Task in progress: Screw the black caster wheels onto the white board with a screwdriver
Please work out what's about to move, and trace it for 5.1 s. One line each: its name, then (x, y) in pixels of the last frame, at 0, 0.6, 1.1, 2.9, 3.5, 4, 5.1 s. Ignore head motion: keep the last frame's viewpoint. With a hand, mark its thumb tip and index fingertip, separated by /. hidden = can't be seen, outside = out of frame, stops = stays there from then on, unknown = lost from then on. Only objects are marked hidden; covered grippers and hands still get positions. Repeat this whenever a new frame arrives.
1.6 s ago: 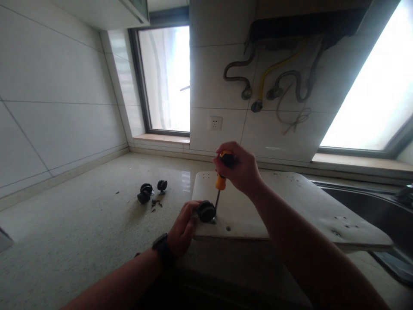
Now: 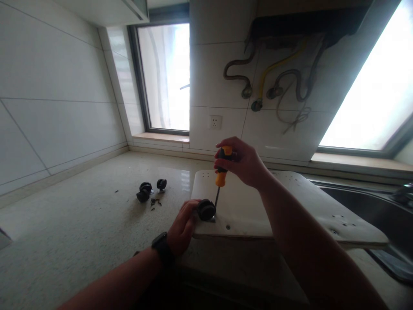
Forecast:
orange and black screwdriver: (221, 179) (220, 179) (223, 179) (377, 273) (343, 292) (344, 289) outside
white board: (277, 208) (277, 207) (278, 208) (262, 205) (275, 216) (265, 224) (266, 226)
black caster wheel: (206, 210) (206, 210) (207, 209) (208, 214) (237, 243) (273, 269) (273, 271)
left hand: (196, 215)/(204, 207) (196, 216)/(205, 209) (195, 216)/(205, 208) (196, 225)/(208, 213) (225, 264)/(237, 241) outside/(275, 285) outside/(261, 257)
right hand: (217, 163)/(219, 148) (216, 174)/(218, 148) (222, 163)/(218, 145) (357, 216)/(347, 200) (328, 271)/(321, 243) (329, 263)/(319, 235) outside/(296, 299)

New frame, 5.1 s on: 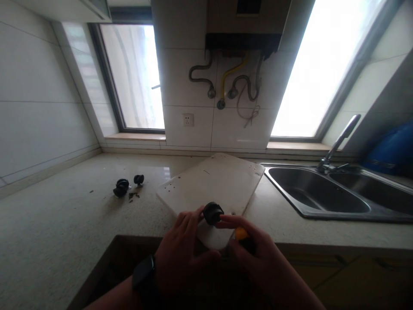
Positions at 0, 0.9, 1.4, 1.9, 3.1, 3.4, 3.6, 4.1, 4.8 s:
orange and black screwdriver: (241, 241) (224, 202) (207, 200) (204, 190) (214, 174) (217, 173) stops
black caster wheel: (212, 214) (194, 221) (192, 222) (194, 215) (200, 201) stops
left hand: (219, 256)/(207, 209) (200, 256)/(194, 209) (198, 257)/(193, 210) (198, 248)/(191, 207) (202, 239)/(194, 200) (202, 238)/(194, 214) (202, 239)/(195, 213) (201, 237)/(197, 214) (200, 236)/(198, 215)
right hand: (231, 241)/(221, 223) (229, 187)/(236, 174) (207, 194)/(200, 167) (197, 183)/(193, 161) (215, 159)/(206, 141) (213, 160)/(216, 145) (209, 159)/(223, 148) (215, 158)/(212, 146) (211, 148)/(217, 144)

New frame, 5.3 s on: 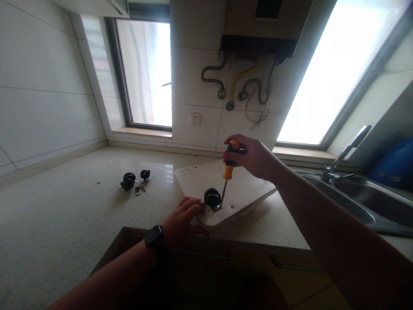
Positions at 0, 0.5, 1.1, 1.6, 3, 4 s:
left hand: (208, 235)/(205, 214) (208, 235)/(205, 213) (208, 236)/(205, 214) (204, 219)/(200, 206) (235, 179)/(233, 181) (235, 176)/(233, 177)
right hand: (223, 156)/(225, 147) (233, 158)/(227, 140) (222, 157)/(237, 146) (232, 160)/(226, 142) (228, 159)/(218, 147) (226, 158)/(215, 145)

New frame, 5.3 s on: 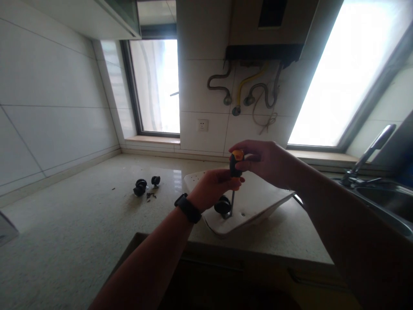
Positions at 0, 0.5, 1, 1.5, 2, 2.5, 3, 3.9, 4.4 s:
orange and black screwdriver: (235, 180) (246, 178) (298, 235) (275, 259) (276, 257) (274, 238) (276, 227) (267, 224) (265, 215)
white board: (237, 195) (237, 195) (242, 190) (243, 190) (239, 191) (229, 190) (225, 193) stops
black caster wheel: (223, 206) (223, 206) (226, 205) (233, 207) (235, 216) (241, 223) (255, 225) (257, 224) (256, 217)
left hand: (243, 183)/(244, 180) (233, 177)/(237, 170) (223, 209)/(226, 195) (212, 218)/(216, 206) (227, 257)/(221, 219) (231, 255)/(234, 230) (247, 268)/(251, 239) (237, 260)/(250, 247) (238, 256)/(251, 245)
right hand: (235, 164)/(229, 152) (248, 150)/(247, 142) (286, 195)/(283, 195) (261, 225)/(266, 214) (260, 223)/(265, 210) (257, 210)/(258, 198) (257, 202)/(252, 197) (253, 231)/(247, 215) (249, 209)/(249, 204)

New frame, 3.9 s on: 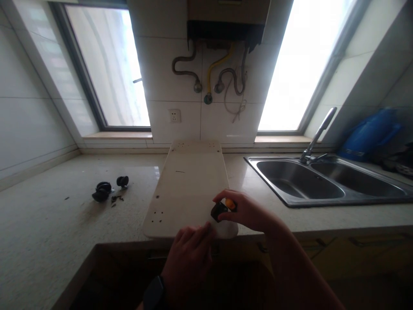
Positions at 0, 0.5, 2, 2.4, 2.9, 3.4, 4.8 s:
orange and black screwdriver: (232, 209) (232, 200) (261, 185) (231, 151) (218, 159) (215, 160) (212, 158)
black caster wheel: (219, 212) (221, 205) (223, 188) stops
left hand: (205, 249)/(218, 234) (206, 245)/(218, 232) (208, 238)/(219, 214) (202, 236)/(217, 216) (177, 225)/(188, 215) (140, 208)/(143, 190) (155, 217)/(148, 190)
right hand: (219, 218)/(215, 204) (216, 198)/(218, 192) (257, 156)/(261, 157) (237, 124)/(248, 121) (213, 135)/(219, 132) (209, 138)/(215, 134) (215, 146)/(212, 143)

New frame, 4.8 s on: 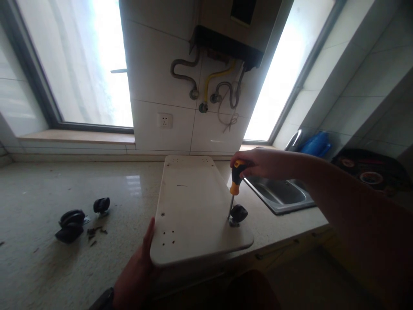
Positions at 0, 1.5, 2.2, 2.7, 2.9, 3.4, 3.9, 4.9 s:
right hand: (240, 175)/(232, 169) (228, 170)/(234, 167) (234, 174)/(226, 167) (225, 166)/(234, 165) (231, 168)/(222, 158) (232, 175)/(226, 163) (229, 166)/(233, 162) (235, 172)/(221, 158)

